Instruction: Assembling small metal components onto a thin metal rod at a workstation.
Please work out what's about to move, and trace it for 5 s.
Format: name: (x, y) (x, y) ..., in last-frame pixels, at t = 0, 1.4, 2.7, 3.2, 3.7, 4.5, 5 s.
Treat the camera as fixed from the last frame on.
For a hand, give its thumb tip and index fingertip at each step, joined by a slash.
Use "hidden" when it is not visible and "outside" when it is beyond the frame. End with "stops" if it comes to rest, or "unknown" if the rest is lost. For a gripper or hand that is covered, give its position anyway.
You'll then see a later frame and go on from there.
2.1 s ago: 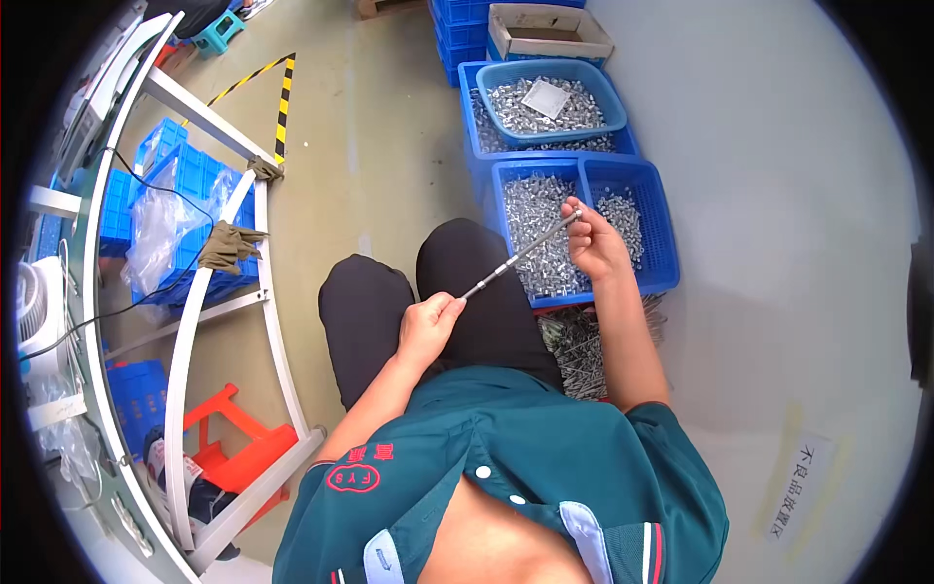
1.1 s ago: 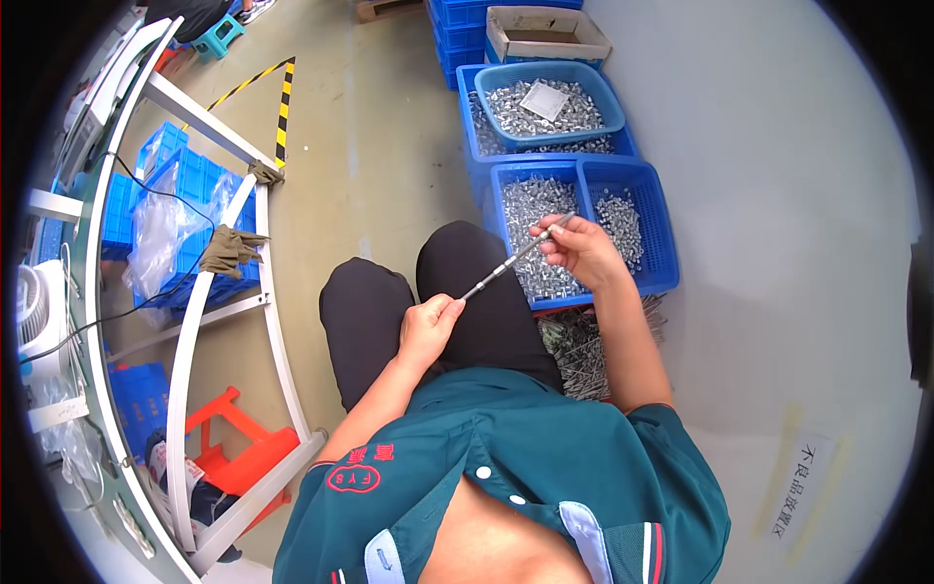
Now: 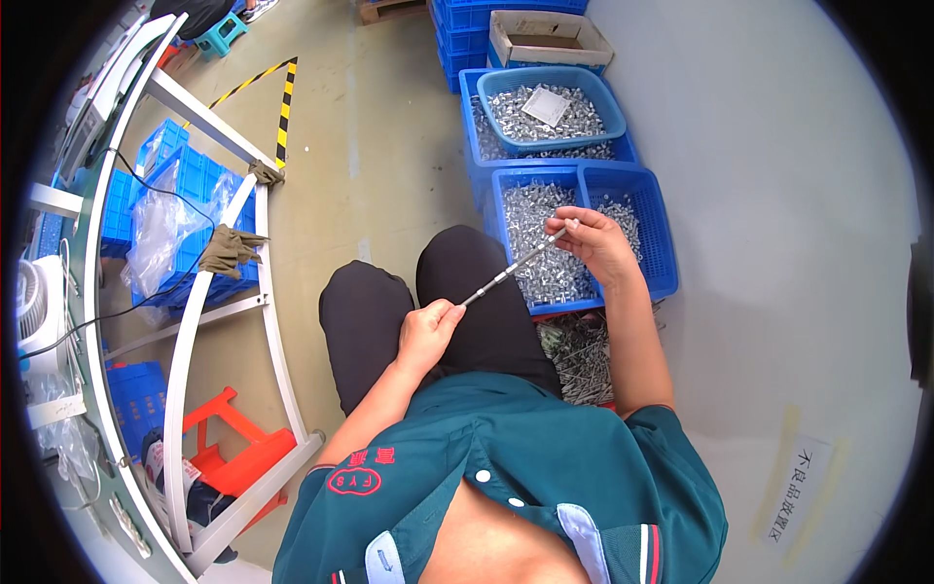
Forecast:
right hand: (571, 220)/(559, 211) (579, 207)/(569, 210) (590, 207)/(581, 202) (597, 203)/(577, 201) (588, 210)/(578, 199) (585, 234)/(580, 226) (531, 255)/(528, 251)

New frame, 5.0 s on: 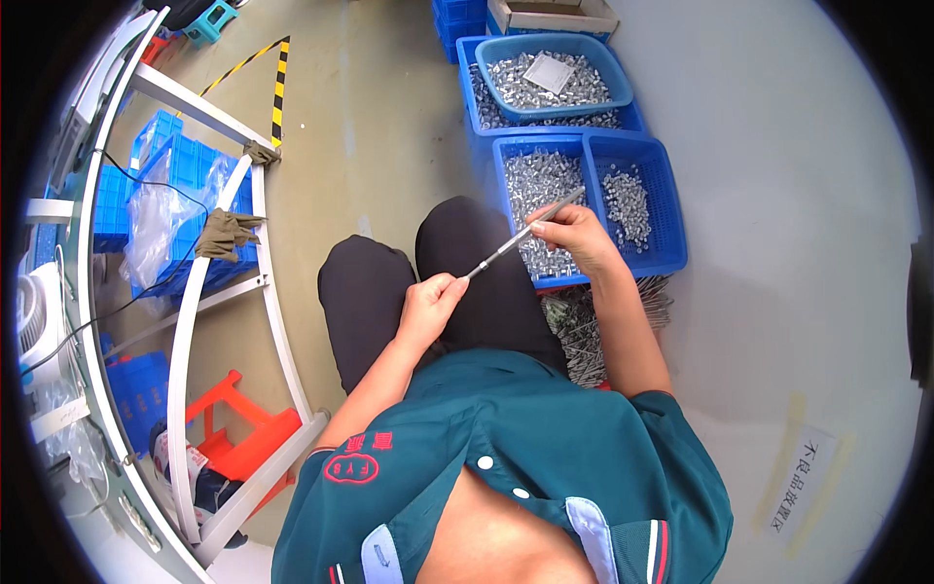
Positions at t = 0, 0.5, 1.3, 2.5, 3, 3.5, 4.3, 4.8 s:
thin metal rod: (524, 234) (522, 232) (522, 231) (514, 236) (509, 231) (527, 213) (519, 224) (519, 228)
handful of small metal components: hidden hidden hidden (571, 206) (574, 210) (577, 218) (588, 200) (594, 200)
left hand: (463, 280)/(455, 297) (465, 278)/(445, 303) (462, 278)/(447, 301) (456, 286)/(447, 309) (456, 279)/(443, 302) (468, 262)/(453, 286) (460, 271)/(443, 291) (459, 273)/(442, 291)
right hand: (533, 227)/(530, 222) (538, 236)/(534, 225) (528, 233)/(537, 226) (575, 179)/(560, 180) (568, 185)/(554, 183) (571, 191)/(549, 189) (585, 176)/(572, 176) (579, 180)/(570, 188)

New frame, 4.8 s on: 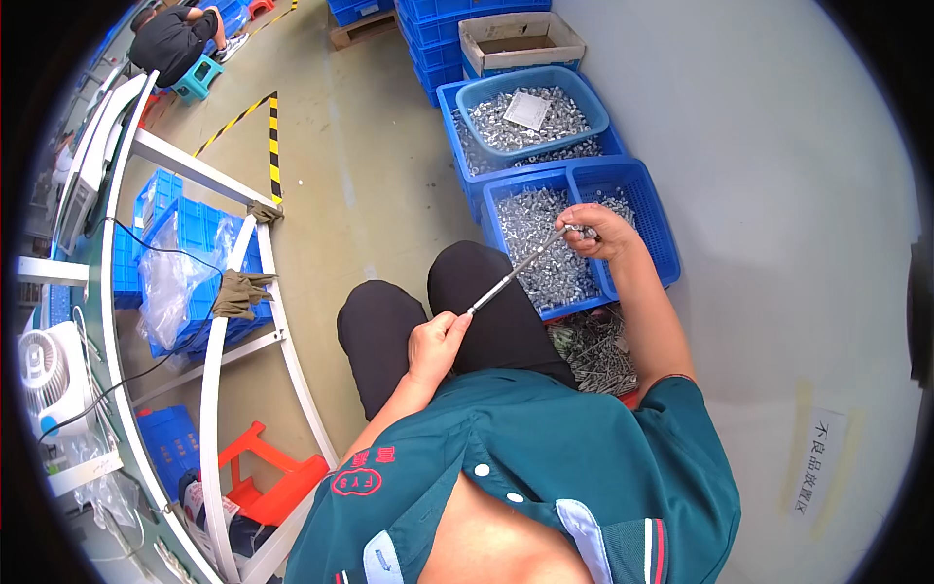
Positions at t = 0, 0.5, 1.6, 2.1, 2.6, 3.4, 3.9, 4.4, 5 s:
handful of small metal components: (584, 232) (573, 227) (577, 233) (568, 244) (574, 242) (577, 235) stops
right hand: (567, 216)/(560, 224) (562, 206)/(555, 213) (572, 208)/(560, 210) (558, 217)/(542, 215) (567, 217)/(549, 218) (566, 208)/(559, 218) (565, 210)/(551, 217) (570, 215)/(551, 211) (564, 214)/(560, 215)

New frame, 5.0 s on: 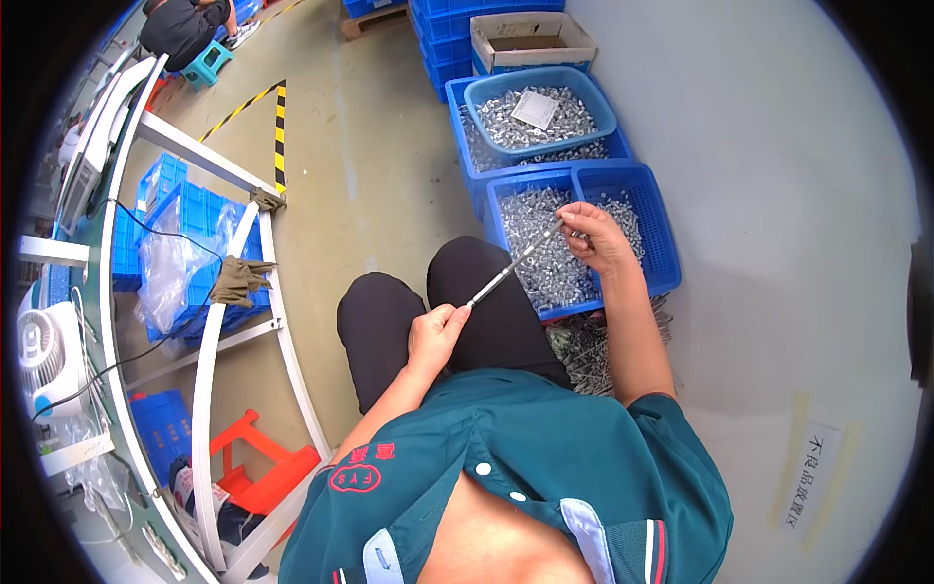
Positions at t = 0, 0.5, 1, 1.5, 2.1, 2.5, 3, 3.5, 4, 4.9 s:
handful of small metal components: (578, 234) (574, 243) (583, 235) (575, 241) (580, 240) (580, 235) (578, 235) (582, 231) (564, 250) (579, 236)
right hand: (566, 214)/(563, 215) (570, 218)/(553, 221) (579, 209)/(569, 212) (565, 210)/(550, 216) (570, 225)/(562, 213) (574, 214)/(561, 210) (574, 206)/(564, 209) (570, 211)/(564, 214) (553, 223)/(538, 223) (570, 208)/(562, 213)

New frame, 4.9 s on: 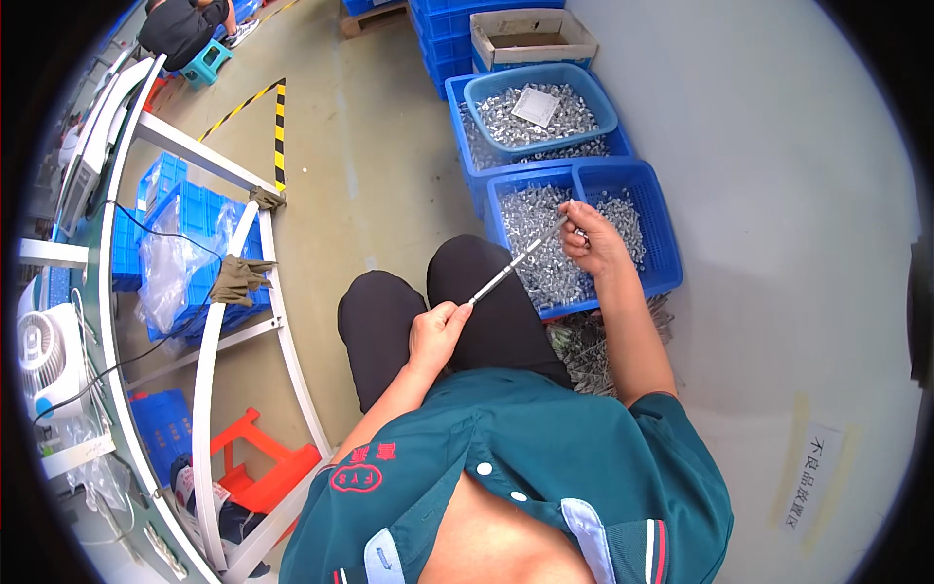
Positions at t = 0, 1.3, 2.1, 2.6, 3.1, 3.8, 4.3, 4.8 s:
handful of small metal components: (579, 234) (565, 257) (580, 234) (575, 234) (568, 241) (578, 232) (568, 239) (570, 246)
right hand: (570, 206)/(562, 210) (561, 228)/(551, 230) (577, 209)/(567, 209) (572, 206)/(559, 205) (560, 214)/(543, 216) (574, 208)/(562, 207) (554, 214)/(553, 216) (566, 222)/(554, 223)

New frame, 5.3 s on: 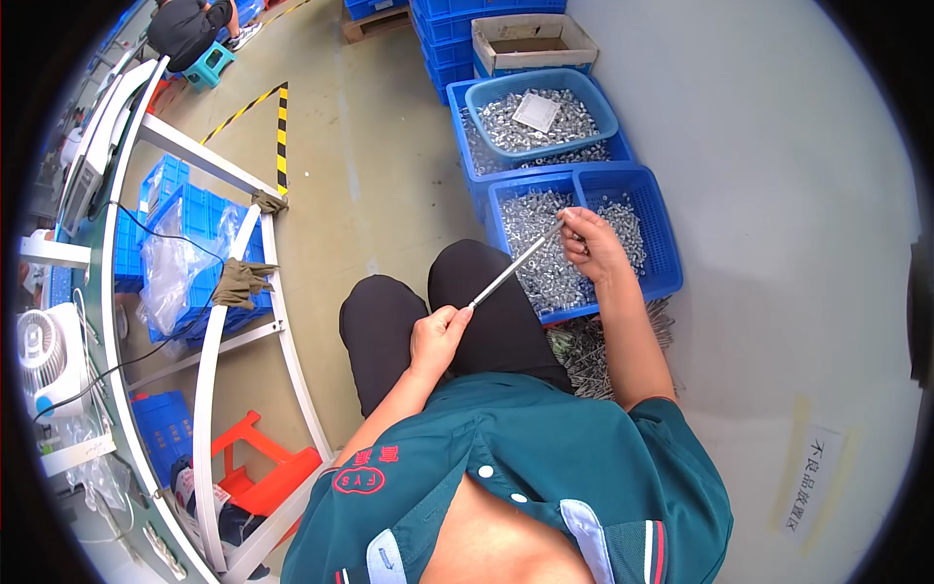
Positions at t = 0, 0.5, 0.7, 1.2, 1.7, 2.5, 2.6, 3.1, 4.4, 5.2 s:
right hand: (568, 212)/(562, 218) (564, 212)/(562, 218) (563, 210)/(562, 217) (569, 210)/(557, 210) (571, 213)/(560, 212) (565, 209)/(559, 212) (567, 207)/(561, 210) (585, 198)/(566, 209) (578, 210)/(565, 215) (554, 217)/(555, 229)

